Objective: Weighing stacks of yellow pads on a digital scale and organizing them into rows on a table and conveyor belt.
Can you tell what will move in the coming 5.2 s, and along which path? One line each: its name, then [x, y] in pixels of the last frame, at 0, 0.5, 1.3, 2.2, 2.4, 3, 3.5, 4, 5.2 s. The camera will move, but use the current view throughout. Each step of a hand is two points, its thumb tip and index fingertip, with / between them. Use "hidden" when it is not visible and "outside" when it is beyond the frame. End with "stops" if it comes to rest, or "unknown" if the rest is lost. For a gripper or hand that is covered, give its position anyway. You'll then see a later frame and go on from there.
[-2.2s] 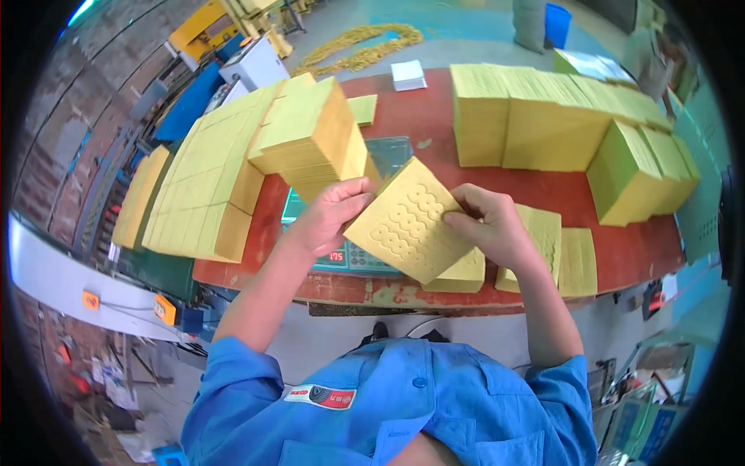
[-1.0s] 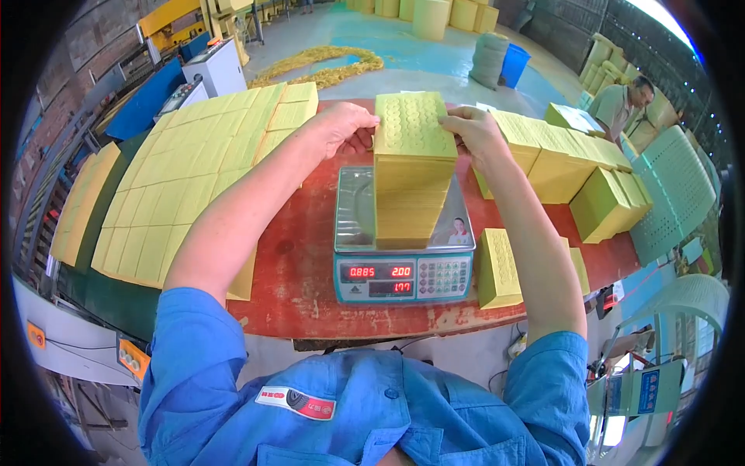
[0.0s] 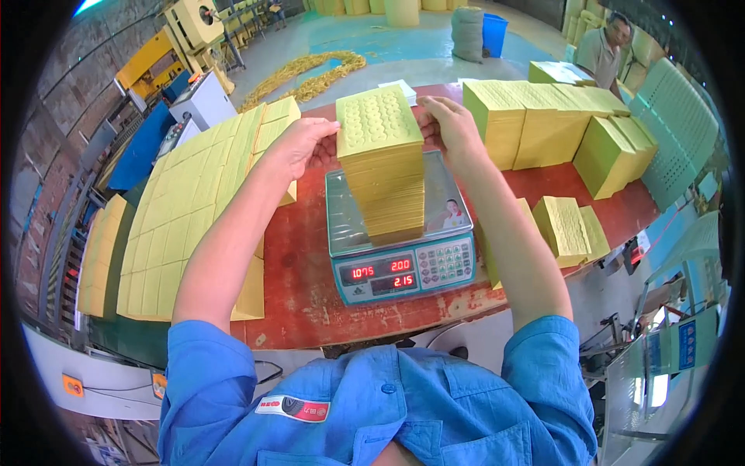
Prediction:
thin bundle of embossed yellow paper: [377, 121] [355, 129] [335, 119] [583, 282] [616, 254] [581, 231] [598, 253] [609, 237] [604, 225]
low pile of yellow paper sheets: [595, 233] [595, 233] [595, 233] [595, 233] [595, 233] [595, 233] [609, 249] [621, 236] [614, 221]
left hand: [338, 125]/[337, 137] [320, 129]/[326, 137] [290, 103]/[288, 112] [560, 302]/[556, 301] [589, 297]/[583, 276] [594, 267]/[577, 241] [591, 282]/[590, 255] [607, 232]/[602, 224] [592, 227]/[590, 219]
right hand: [424, 104]/[416, 108] [433, 269]/[424, 265] [461, 265]/[452, 259] [595, 296]/[592, 287] [623, 266]/[620, 258] [593, 236]/[594, 224] [608, 265]/[603, 264] [611, 241]/[613, 226] [609, 236]/[611, 219]

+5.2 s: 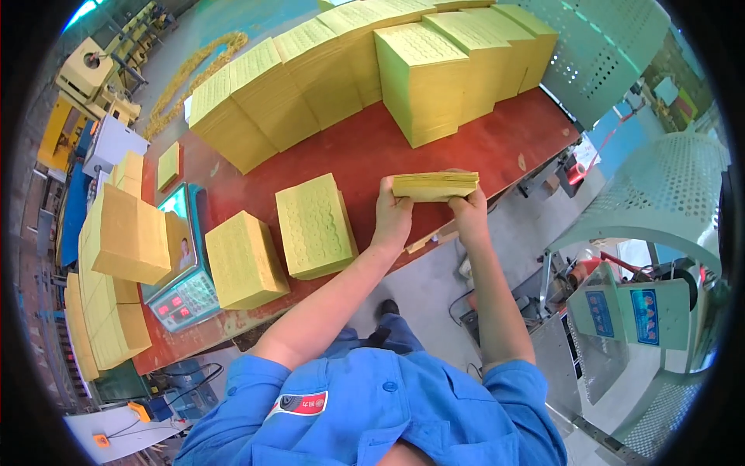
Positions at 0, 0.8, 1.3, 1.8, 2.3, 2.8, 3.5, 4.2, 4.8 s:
thin bundle of embossed yellow paper: [434, 185] [429, 177] [252, 240] [213, 253] [251, 240] [228, 290] [242, 345] [262, 326] [244, 337]
thick stack of embossed yellow paper: [246, 261] [246, 261] [246, 261] [246, 261] [246, 261] [287, 323] [289, 305] [247, 273] [263, 256]
left hand: [407, 194]/[405, 184] [403, 188]/[404, 181] [232, 271]/[232, 262] [196, 272]/[202, 261] [219, 238]/[224, 232] [201, 301]/[208, 283] [214, 337]/[222, 328] [237, 326]/[243, 315] [224, 351]/[224, 337]
right hand: [450, 199]/[448, 173] [449, 199]/[446, 179] [285, 255]/[282, 237] [236, 252]/[237, 245] [311, 301]/[310, 295] [312, 320]/[299, 313] [317, 316]/[303, 315] [265, 311]/[256, 304] [256, 275]/[244, 266]

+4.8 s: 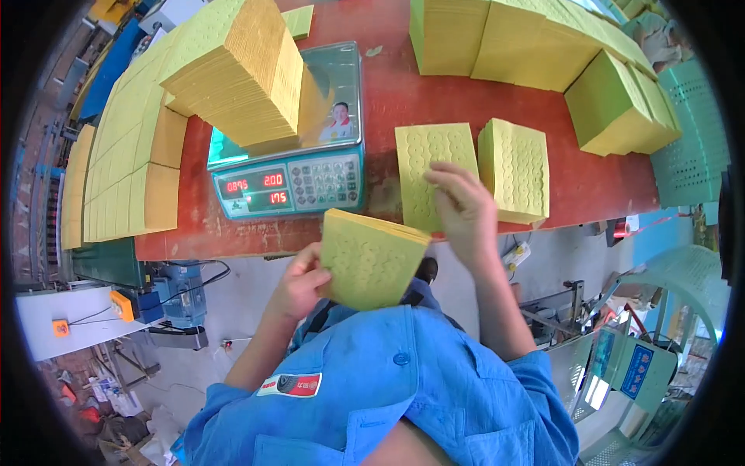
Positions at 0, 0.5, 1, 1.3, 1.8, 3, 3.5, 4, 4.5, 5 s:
thin bundle of embossed yellow paper: [370, 259] [354, 278] [423, 177] [445, 168] [450, 168] hidden hidden hidden hidden hidden
thick stack of embossed yellow paper: [433, 169] [433, 169] [433, 169] [433, 169] [433, 169] [433, 231] [465, 199] [463, 200] [474, 199] [470, 207]
left hand: [329, 270]/[336, 251] [300, 286]/[307, 270] [421, 82]/[426, 98] [392, 114]/[409, 130] [418, 141]/[411, 138] [436, 228]/[424, 195] [425, 209]/[406, 169] [422, 198]/[423, 178] [457, 194]/[447, 163] [455, 204]/[442, 171]
right hand: [448, 192]/[439, 176] [482, 290]/[501, 249] [480, 174]/[470, 170] [499, 165]/[488, 161] [494, 182]/[492, 180] [482, 252]/[461, 247] [502, 217]/[507, 210] [521, 201]/[506, 189] [514, 197]/[508, 171] [508, 205]/[504, 176]

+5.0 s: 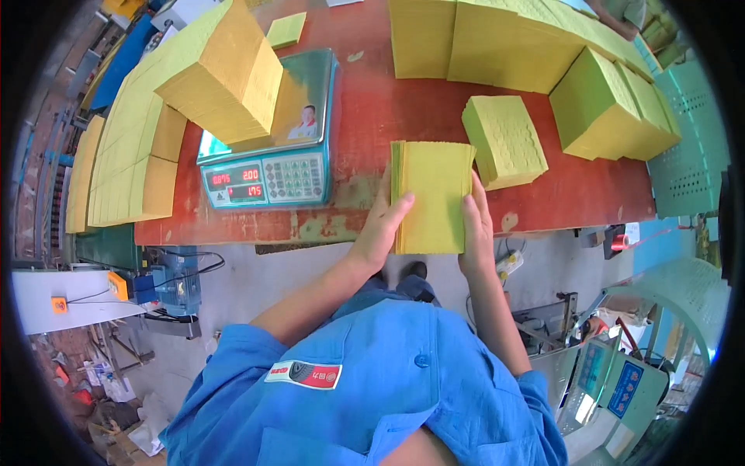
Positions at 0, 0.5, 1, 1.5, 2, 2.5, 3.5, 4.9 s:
thick stack of embossed yellow paper: [432, 197] [419, 187] [401, 190] [403, 190] [397, 192] [401, 183] [402, 187] [424, 179]
few loose yellow paper sheets: hidden hidden hidden hidden [396, 186] [477, 155] [558, 197] [558, 197]
left hand: [409, 192]/[404, 161] [382, 184]/[377, 151] [395, 206]/[383, 161] [392, 203]/[383, 164] [367, 192]/[366, 163] [368, 192]/[372, 171] [369, 196]/[363, 171] [382, 170]/[390, 153]
right hand: [468, 195]/[469, 167] [455, 189]/[449, 162] [441, 187]/[440, 173] [443, 183]/[439, 185] [442, 183]/[445, 181] [521, 159]/[524, 158] [558, 203]/[554, 200] [478, 189]/[473, 174]

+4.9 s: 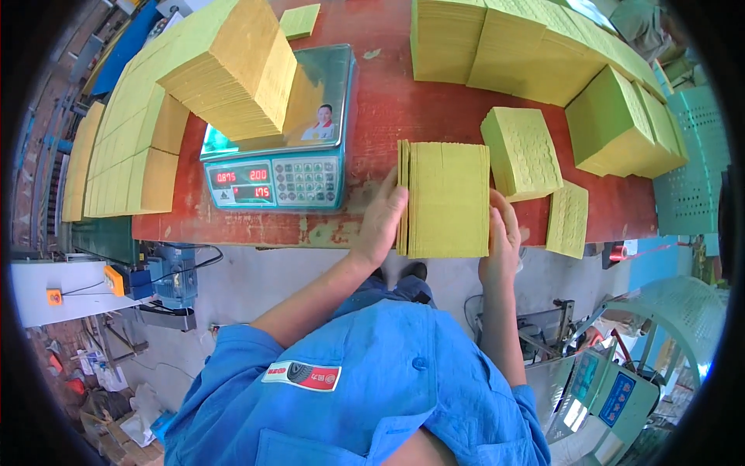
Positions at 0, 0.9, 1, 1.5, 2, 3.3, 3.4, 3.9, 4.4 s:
thick stack of embossed yellow paper: [443, 199] [459, 161] [462, 160] [466, 161] [434, 176] [449, 166] [448, 171] [428, 178] [428, 178]
left hand: [402, 188]/[408, 168] [381, 155]/[427, 157] [385, 155]/[426, 160] [415, 183]/[427, 148] [399, 196]/[405, 175] [455, 192]/[456, 165] [456, 193]/[457, 167] [381, 248]/[381, 230] [178, 155]/[179, 151]
right hand: [495, 211]/[490, 195] [495, 188]/[502, 161] [497, 190]/[503, 166] [502, 200]/[507, 178] [478, 206]/[477, 202] [487, 213]/[483, 197] [491, 221]/[486, 206] [471, 249]/[462, 252] [354, 230]/[341, 232]

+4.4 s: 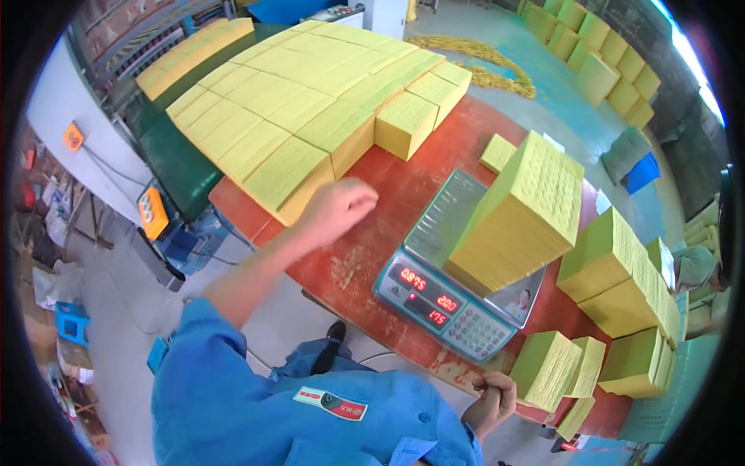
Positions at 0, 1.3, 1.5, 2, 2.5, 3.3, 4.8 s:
thin embossed yellow paper pad: [409, 113] [408, 106] [405, 123] [350, 289] [403, 330] [547, 174] [550, 179]
left hand: [372, 207]/[372, 202] [400, 121]/[398, 119] [386, 130]/[389, 127] [289, 320]/[299, 304] [328, 296]/[338, 293] [535, 125]/[527, 125] [452, 129]/[460, 131]
right hand: [492, 384]/[487, 383] [440, 362]/[436, 358] [412, 335]/[405, 323] [353, 293]/[351, 277] [451, 349]/[469, 307] [577, 199]/[579, 190] [589, 274]/[589, 258]

